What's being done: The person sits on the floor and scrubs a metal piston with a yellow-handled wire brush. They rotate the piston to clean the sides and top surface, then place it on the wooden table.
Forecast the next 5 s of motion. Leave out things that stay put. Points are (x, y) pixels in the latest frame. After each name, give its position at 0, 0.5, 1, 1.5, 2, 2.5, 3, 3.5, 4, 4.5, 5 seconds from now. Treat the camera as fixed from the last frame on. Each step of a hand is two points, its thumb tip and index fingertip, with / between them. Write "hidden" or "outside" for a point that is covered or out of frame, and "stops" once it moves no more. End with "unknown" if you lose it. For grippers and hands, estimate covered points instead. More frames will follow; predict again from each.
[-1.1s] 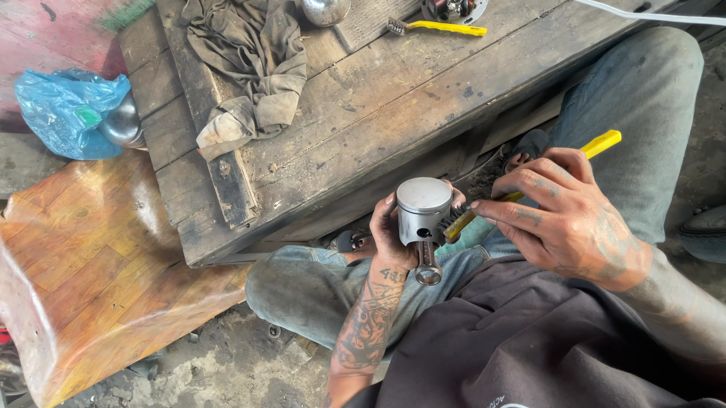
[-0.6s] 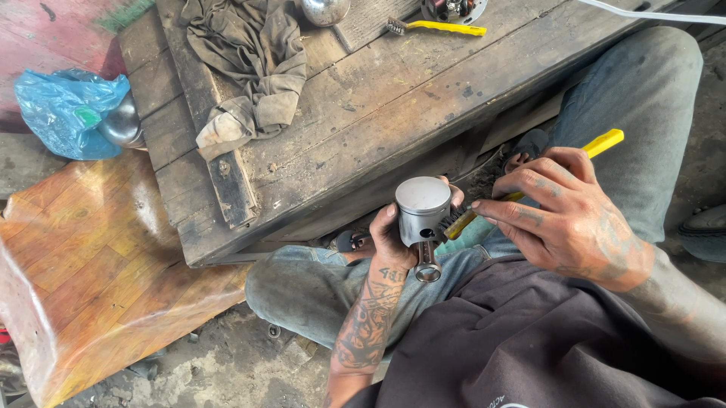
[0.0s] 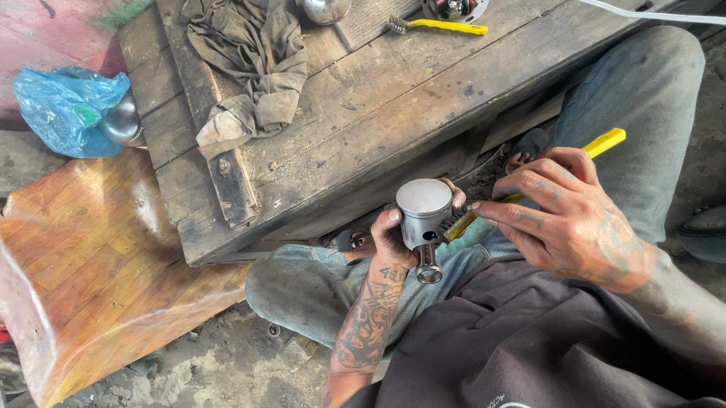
metal piston with connecting rod: (425, 218) (424, 217) (404, 216) (412, 229) (430, 228) (445, 222) (456, 217) (448, 215) (445, 214) (460, 227) (458, 213)
yellow-handled wire brush: (531, 186) (532, 188) (486, 228) (487, 237) (517, 244) (527, 235) (527, 227) (531, 223) (508, 227) (543, 210) (518, 199)
left hand: (396, 213)/(452, 190) (407, 231)/(439, 187) (369, 237)/(413, 183) (373, 261)/(418, 199) (396, 252)/(440, 193) (419, 242)/(457, 191) (443, 226)/(445, 191) (463, 234)/(432, 180) (467, 235)/(431, 186) (473, 252)/(458, 190) (440, 228)/(459, 180)
right hand: (493, 212)/(475, 206) (494, 215)/(474, 211) (462, 253)/(459, 215) (437, 255)/(433, 215) (468, 250)/(464, 225) (483, 222)/(482, 230) (478, 220)/(483, 230) (477, 236)/(468, 191) (461, 220)/(456, 183) (496, 195)/(488, 171) (505, 208)/(486, 173)

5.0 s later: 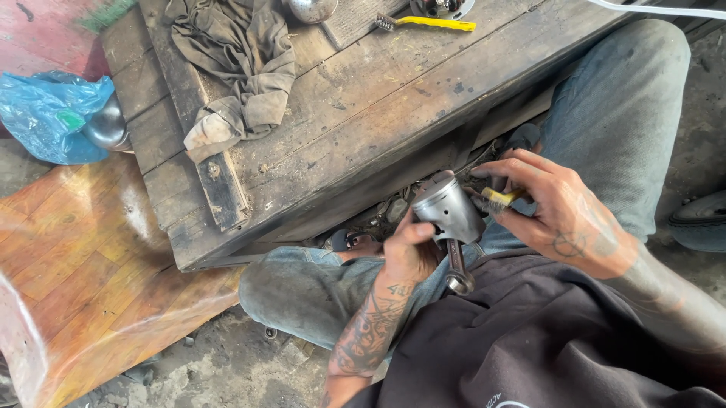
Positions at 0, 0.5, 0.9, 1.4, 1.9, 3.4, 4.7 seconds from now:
metal piston with connecting rod: (449, 212) (447, 212) (437, 211) (439, 205) (442, 210) (450, 199) (420, 190)
yellow-handled wire brush: (508, 197) (505, 182) (506, 182) (488, 212) (523, 203) (522, 186) (496, 226)
left hand: (431, 227)/(450, 178) (409, 195)/(465, 190) (396, 196)/(446, 181) (399, 188)/(455, 180) (409, 201)/(450, 178) (430, 183)/(418, 182) (392, 167)/(426, 172)
right hand: (496, 207)/(476, 171) (497, 203)/(487, 145) (497, 201)/(486, 145) (489, 228)/(465, 193) (516, 217)/(499, 193) (474, 210)/(486, 212) (456, 237)/(451, 230)

